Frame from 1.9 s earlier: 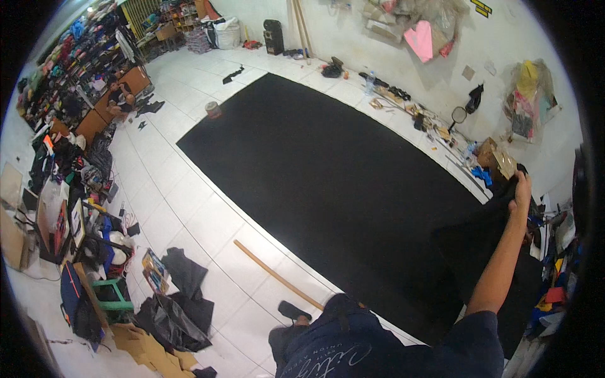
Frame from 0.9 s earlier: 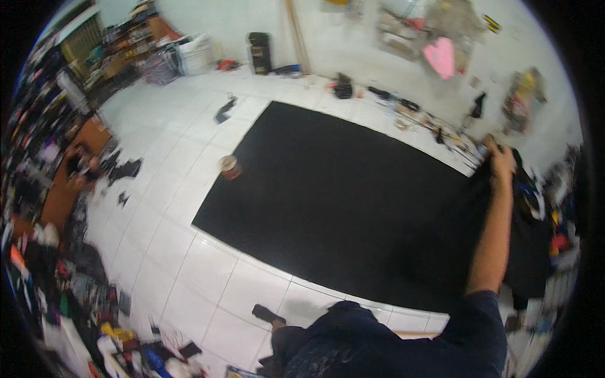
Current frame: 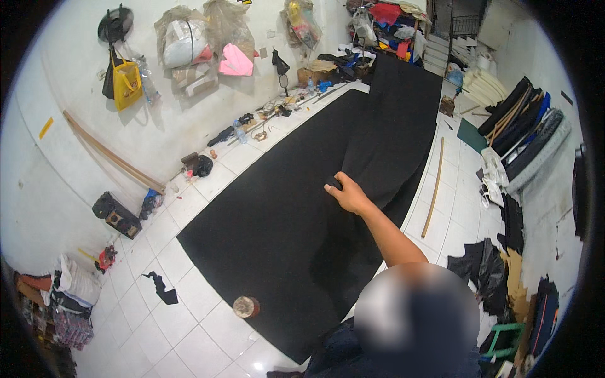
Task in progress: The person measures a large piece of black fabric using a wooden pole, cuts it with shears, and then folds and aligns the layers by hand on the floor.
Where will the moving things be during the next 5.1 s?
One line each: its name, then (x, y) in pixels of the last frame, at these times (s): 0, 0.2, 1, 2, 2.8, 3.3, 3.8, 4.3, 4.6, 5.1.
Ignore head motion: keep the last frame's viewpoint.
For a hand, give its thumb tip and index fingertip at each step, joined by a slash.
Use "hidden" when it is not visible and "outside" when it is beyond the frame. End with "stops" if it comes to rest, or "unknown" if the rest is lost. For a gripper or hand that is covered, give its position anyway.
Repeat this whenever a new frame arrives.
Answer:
large black fabric sheet: (392, 128) (382, 144) (299, 175) (292, 238) (275, 259) (268, 268) (247, 245) (272, 244) (273, 237) (271, 236)
left hand: outside outside (165, 339)/(168, 339) (223, 300)/(227, 290) (246, 232)/(251, 229) (215, 239)/(218, 239) (205, 198)/(210, 197) (210, 273)/(212, 270) (215, 253)/(211, 248) (202, 225)/(202, 225)
right hand: (327, 188)/(335, 179) (315, 210)/(325, 199) (259, 274)/(264, 268) (253, 302)/(259, 299) (286, 317)/(291, 321) (295, 332)/(300, 329) (307, 317)/(314, 312) (303, 356)/(306, 356) (302, 361)/(307, 360) (303, 361)/(307, 360)

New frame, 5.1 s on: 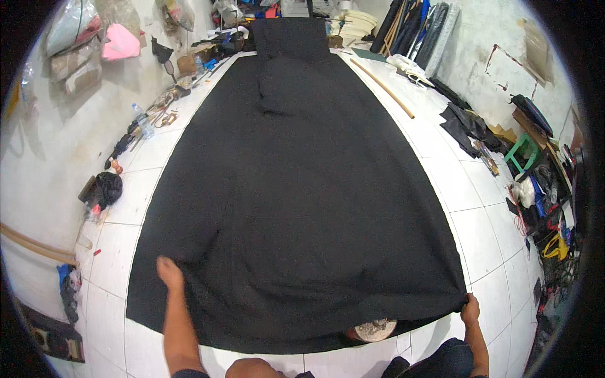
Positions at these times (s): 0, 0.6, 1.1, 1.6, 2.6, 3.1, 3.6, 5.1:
large black fabric sheet: (312, 180) (300, 194) (319, 194) (333, 154) (324, 191) (320, 187) (310, 186) (334, 213)
left hand: (164, 258)/(165, 261) (116, 332)/(118, 333) (170, 344)/(173, 347) (67, 149)/(75, 149) (125, 302)/(128, 304) (158, 317)/(171, 316) (173, 306)/(176, 310) (167, 316)/(157, 313)
right hand: (465, 301)/(464, 297) (472, 294)/(475, 289) (476, 306)/(478, 305) (516, 135)/(513, 128) (469, 297)/(467, 293) (466, 302)/(465, 296) (464, 270)/(461, 271) (467, 295)/(468, 290)

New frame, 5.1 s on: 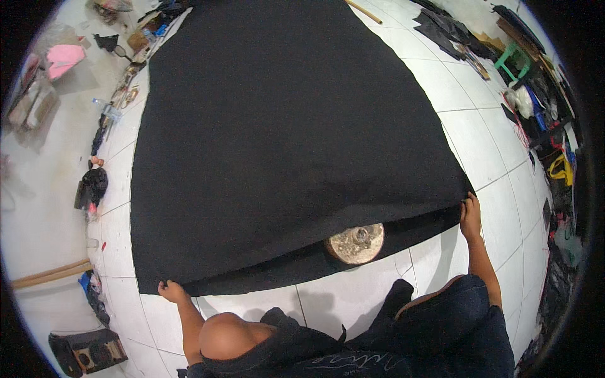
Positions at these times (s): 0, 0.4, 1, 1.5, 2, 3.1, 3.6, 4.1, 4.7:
large black fabric sheet: (288, 128) (276, 142) (275, 141) (286, 162) (297, 171) (328, 165) (329, 122) (352, 147) (331, 137)
round concrete-filled can weight: (356, 243) (356, 243) (345, 240) (353, 260) (363, 302) (364, 308) stops
left hand: (170, 281)/(163, 281) (170, 281)/(162, 285) (213, 264)/(222, 270) (224, 267)/(230, 270) (224, 268)/(228, 272) (208, 269)/(213, 272) (139, 233)/(143, 234) (187, 269)/(193, 276) (213, 264)/(217, 269)
right hand: (465, 204)/(467, 198) (458, 206)/(460, 202) (355, 248)/(356, 226) (361, 274)/(365, 262) (371, 316)/(363, 299) (439, 207)/(440, 214) (463, 75)/(468, 70) (463, 191)/(465, 190) (447, 216)/(450, 216)

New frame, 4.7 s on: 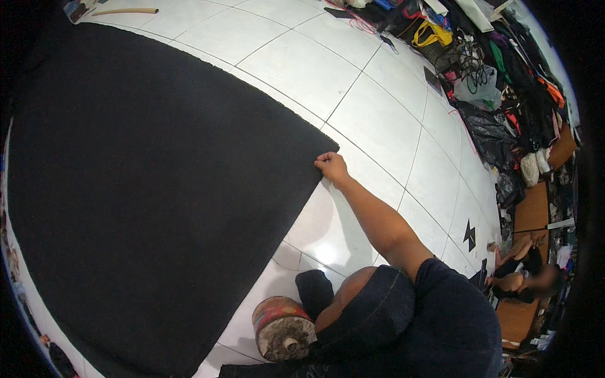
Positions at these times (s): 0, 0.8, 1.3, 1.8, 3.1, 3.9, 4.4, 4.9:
large black fabric sheet: (142, 180) (151, 170) (166, 219) (164, 232) (91, 262) (115, 281) (113, 289) (121, 287)
left hand: (165, 353)/(172, 353) (165, 343)/(172, 343) (172, 373)/(178, 370) (181, 374)/(180, 371) outside outside outside outside
right hand: (316, 163)/(320, 161) (324, 164)/(327, 164) (320, 161)/(329, 139) (242, 247)/(224, 230) (237, 322)/(202, 293) (245, 323)/(205, 290) (247, 324)/(205, 290) (248, 325)/(210, 289)

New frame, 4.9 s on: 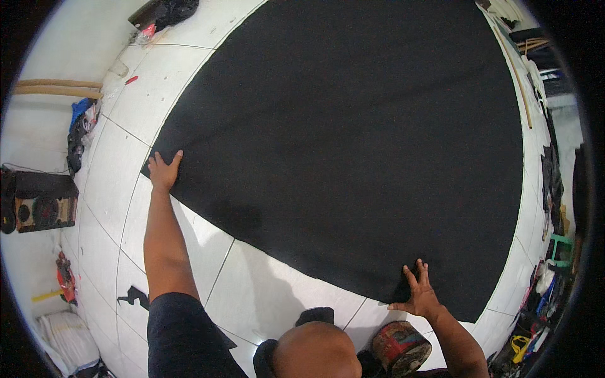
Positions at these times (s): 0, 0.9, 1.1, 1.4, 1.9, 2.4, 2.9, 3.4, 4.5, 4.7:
large black fabric sheet: (354, 137) (391, 103) stops
round concrete-filled can weight: (401, 348) (401, 348) (401, 348) (401, 348) (401, 348) (401, 348) (397, 355) (429, 341) (467, 309) (479, 314)
left hand: (184, 152)/(158, 150) (282, 214)/(280, 184) (313, 238)/(312, 210) (301, 235)/(302, 206) (300, 231)/(297, 197) (323, 269)/(335, 227) (328, 262)/(327, 228) (318, 259)/(308, 226) (297, 203)/(278, 171) (379, 229)/(361, 200)
right hand: (390, 314)/(409, 269) (458, 314)/(464, 299) (484, 304)/(492, 290) (443, 312)/(456, 295) (466, 308)/(474, 305) (472, 306)/(481, 300) (398, 374)/(400, 366) (424, 352)/(437, 344) (431, 330)/(431, 308) (428, 339)/(433, 317)

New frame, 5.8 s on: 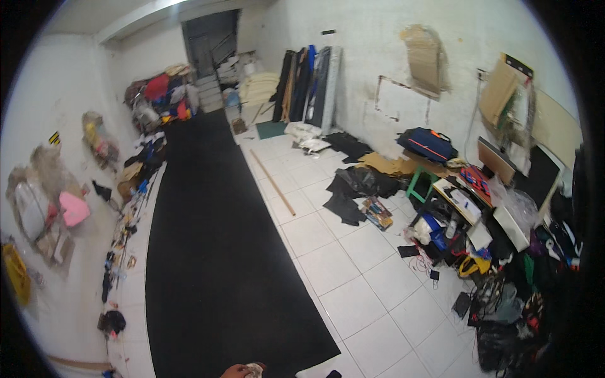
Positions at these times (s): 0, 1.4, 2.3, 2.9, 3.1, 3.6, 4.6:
left hand: (244, 368)/(242, 369) (297, 241)/(297, 251) (266, 175)/(267, 179) (249, 140)/(248, 145) (242, 127)/(241, 131) (259, 140)/(261, 142) (250, 113)/(250, 115)
right hand: outside (389, 173)/(389, 174) (333, 148)/(335, 150) (302, 132)/(303, 134) (298, 128)/(299, 130) (279, 110)/(281, 110) (246, 113)/(245, 116)

